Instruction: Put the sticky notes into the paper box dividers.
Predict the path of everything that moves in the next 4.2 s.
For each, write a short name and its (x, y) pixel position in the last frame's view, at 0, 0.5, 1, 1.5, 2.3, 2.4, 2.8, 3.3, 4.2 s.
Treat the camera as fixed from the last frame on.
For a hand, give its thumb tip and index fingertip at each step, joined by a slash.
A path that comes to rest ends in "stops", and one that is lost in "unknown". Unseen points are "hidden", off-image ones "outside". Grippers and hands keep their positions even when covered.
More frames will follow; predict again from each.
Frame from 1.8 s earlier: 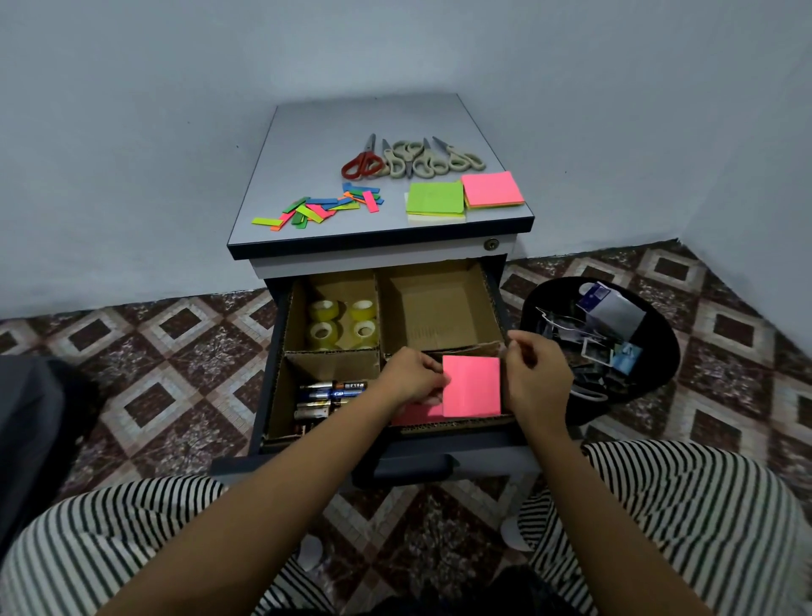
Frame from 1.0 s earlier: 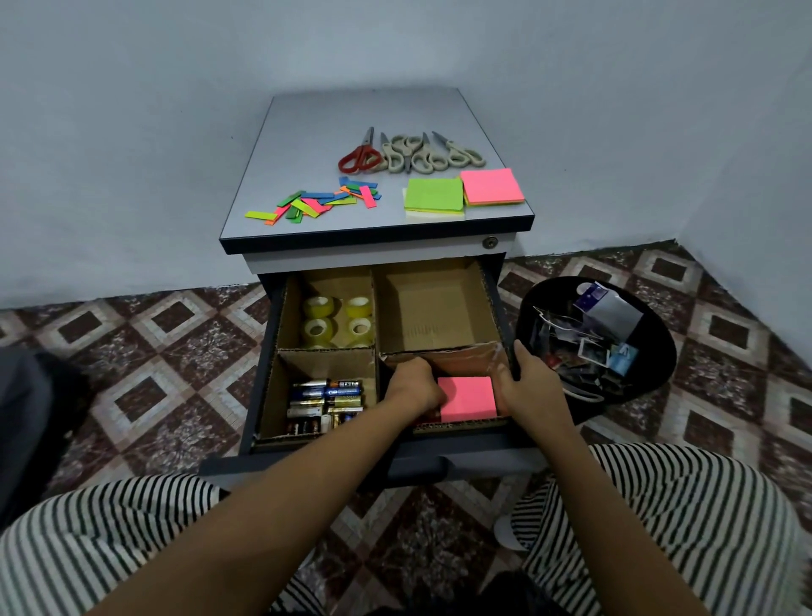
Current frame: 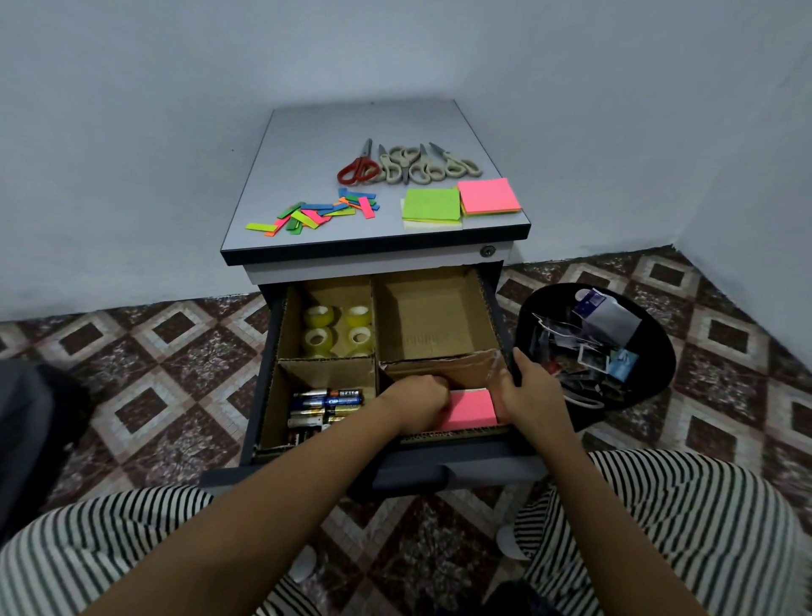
pink sticky note pad: (488, 196) (488, 196) (488, 196) (484, 196) (486, 193) (485, 189) (487, 177) (461, 319) (403, 415)
green sticky note pad: (431, 205) (431, 205) (431, 205) (433, 210) (435, 211) (434, 211) (427, 195) (396, 326) (374, 374)
left hand: (440, 406)/(437, 406) (474, 320)/(465, 319) (436, 220)/(446, 192) (433, 228)/(444, 206) (435, 210)/(406, 218) (433, 209)/(407, 214) (409, 196)/(409, 188) (380, 335)/(372, 328) (361, 380)/(352, 375)
right hand: (503, 366)/(511, 351) (502, 296)/(504, 277) (498, 222)/(491, 196) (500, 220)/(492, 208) (485, 203)/(515, 202) (485, 200)/(519, 192) (510, 174)/(517, 173) (484, 319)/(476, 306) (440, 415)/(449, 416)

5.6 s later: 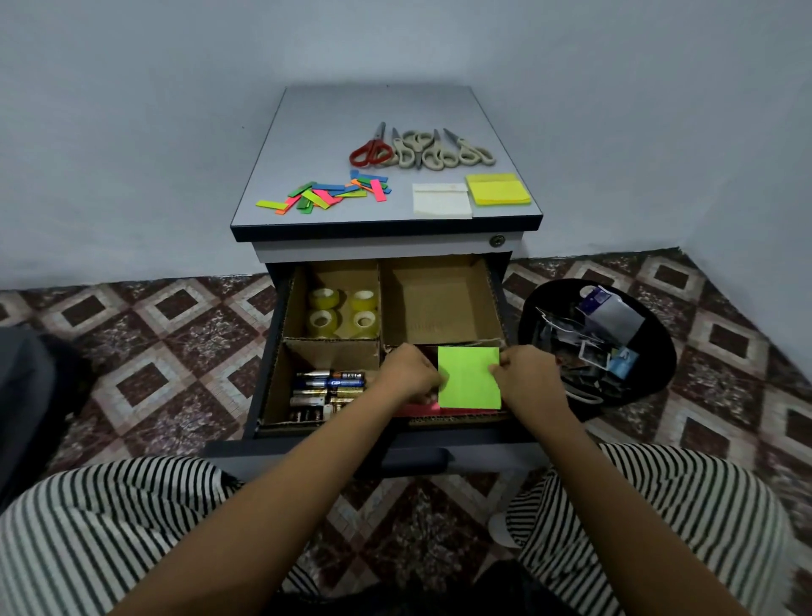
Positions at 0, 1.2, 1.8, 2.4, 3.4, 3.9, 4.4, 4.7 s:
green sticky note pad: (469, 377) (467, 393) stops
yellow sticky note pad: (497, 189) (497, 189) (497, 189) (497, 189) (498, 202) (497, 212) (474, 306) (438, 376)
white sticky note pad: (441, 199) (441, 199) (441, 199) (441, 199) (441, 209) (432, 214) (392, 287) (385, 316)
left hand: (439, 380)/(441, 393) (438, 390)/(433, 392) (440, 404)/(431, 397) (464, 225)/(466, 210) (424, 202)/(394, 207) (431, 225)/(427, 228) (381, 304)/(383, 297) (374, 332)/(377, 323)
right hand: (493, 363)/(501, 373) (513, 354)/(508, 356) (511, 358)/(503, 358) (502, 226)/(501, 217) (508, 201)/(535, 205) (516, 225)/(526, 226) (496, 318)/(493, 312) (461, 389)/(465, 381)

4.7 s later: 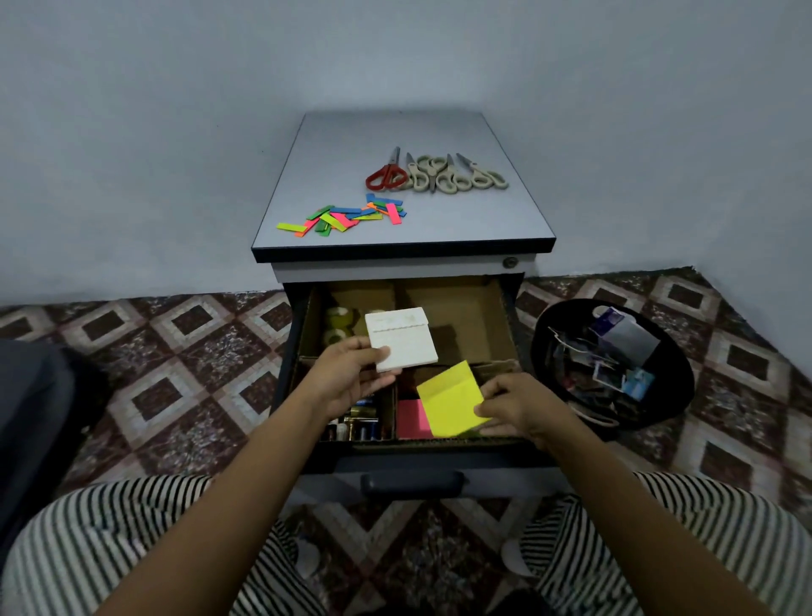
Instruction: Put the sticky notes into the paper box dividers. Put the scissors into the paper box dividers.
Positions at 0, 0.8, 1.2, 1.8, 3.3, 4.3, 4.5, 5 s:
yellow sticky note pad: (453, 399) (426, 418) stops
white sticky note pad: (401, 338) (407, 348) (442, 364) (471, 402) (474, 415) (482, 421) stops
left hand: (389, 353)/(392, 344) (395, 360)/(399, 352) (427, 377)/(427, 370) (455, 411)/(459, 411) (454, 409)/(455, 400) (466, 312)/(472, 310) (456, 232)/(463, 224) (462, 207)/(457, 194)
right hand: (475, 412)/(479, 404) (454, 424)/(466, 421) (488, 353)/(479, 368) (502, 394)/(513, 415) (499, 389)/(502, 403) (482, 334)/(481, 350) (486, 234)/(485, 234) (479, 197)/(482, 178)

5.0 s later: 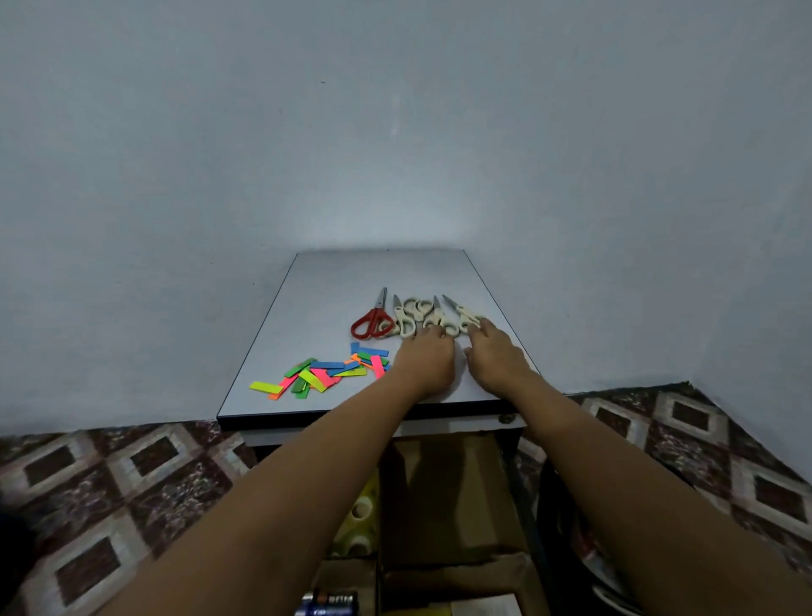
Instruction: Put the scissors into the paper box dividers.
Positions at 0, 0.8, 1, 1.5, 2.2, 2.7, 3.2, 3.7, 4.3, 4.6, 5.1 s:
cream-handled scissors: (467, 318) (482, 341) (486, 346) (503, 363) (500, 529) (414, 500) (404, 530) (404, 532) (403, 537) (403, 539) (402, 543)
cream-handled scissors: (439, 319) (463, 346) (464, 349) (468, 340) (403, 530) (364, 517) (357, 513) (370, 513) (422, 517) (424, 503) (442, 500)
left hand: (451, 357)/(445, 341) (472, 361)/(458, 357) (463, 348)/(442, 343) (468, 344)/(450, 335) (403, 549)/(411, 533) (367, 528)/(373, 519) (361, 521)/(366, 514) (372, 523)/(378, 516) (427, 531)/(425, 519) (416, 522)/(421, 506) (411, 491)/(425, 470)
right hand: (467, 345)/(469, 323) (487, 347)/(496, 344) (493, 347)/(507, 346) (495, 373)/(503, 370) (510, 537)/(497, 531) (415, 495)/(414, 491) (409, 535)/(421, 539) (414, 544)/(425, 545) (425, 498)/(423, 505) (449, 459)/(440, 475) (452, 507)/(449, 513)

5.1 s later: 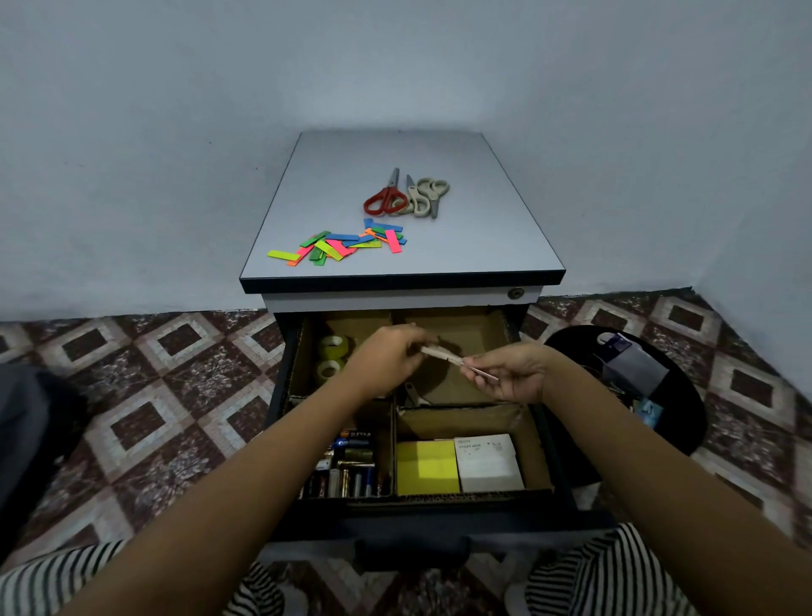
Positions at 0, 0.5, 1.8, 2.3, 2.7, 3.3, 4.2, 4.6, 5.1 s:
cream-handled scissors: (452, 359) (429, 375) stops
cream-handled scissors: (434, 193) (434, 193) (434, 193) (434, 193) (434, 189) (484, 207) (506, 208) (492, 229) (464, 367)
cream-handled scissors: (415, 199) (415, 199) (415, 199) (415, 199) (418, 196) (465, 213) (476, 225) stops
left hand: (423, 352)/(437, 336) (405, 367)/(397, 334) (421, 291)/(426, 279) (405, 206)/(411, 210) (427, 215)/(419, 216) (480, 237)/(471, 239) (471, 250)/(479, 234) (465, 195)/(459, 151) (452, 365)/(456, 372)
right hand: (460, 365)/(458, 369) (439, 385)/(438, 383) (445, 283)/(446, 292) (453, 213)/(439, 218) (445, 215)/(439, 219) (493, 227)/(494, 233) (548, 227)/(537, 238) (534, 200)/(526, 196) (464, 354)/(457, 366)

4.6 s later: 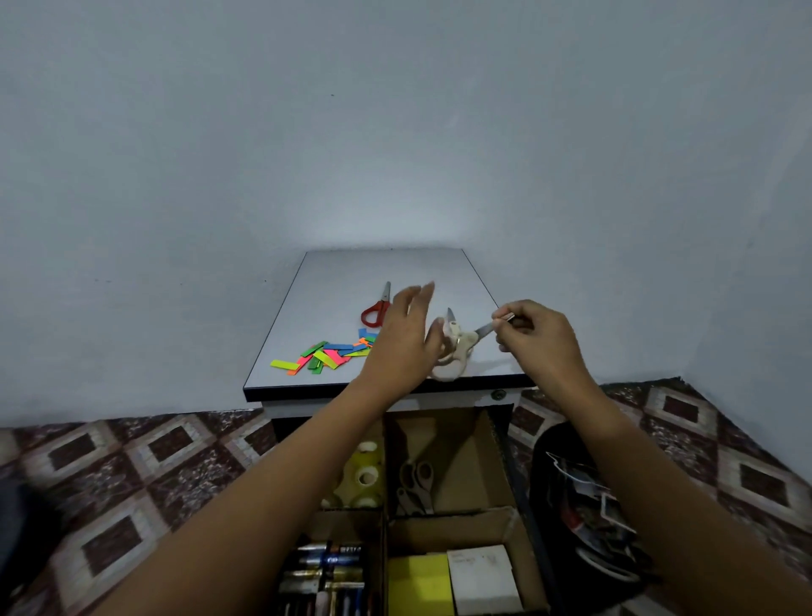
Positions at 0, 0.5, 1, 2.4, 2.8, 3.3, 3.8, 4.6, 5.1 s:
cream-handled scissors: (464, 344) (449, 474) (455, 462) (446, 497) stops
cream-handled scissors: (452, 328) (452, 328) (452, 328) (452, 328) (452, 328) (453, 332) (458, 355) (474, 475) (469, 464)
left hand: (441, 316)/(434, 281) (437, 471)/(442, 478) (404, 494)/(401, 466) (401, 492)/(400, 472) (402, 489)/(403, 471) (405, 491)/(403, 462) (421, 423)/(424, 410) (468, 473)/(470, 475) (459, 451)/(465, 455)
right hand: (498, 320)/(491, 317) (450, 459)/(444, 471) (465, 465)/(456, 472) (445, 464)/(446, 472) (435, 337)/(437, 335) (440, 339)/(460, 333) (452, 364)/(457, 352) (479, 485)/(478, 466) (470, 457)/(475, 458)

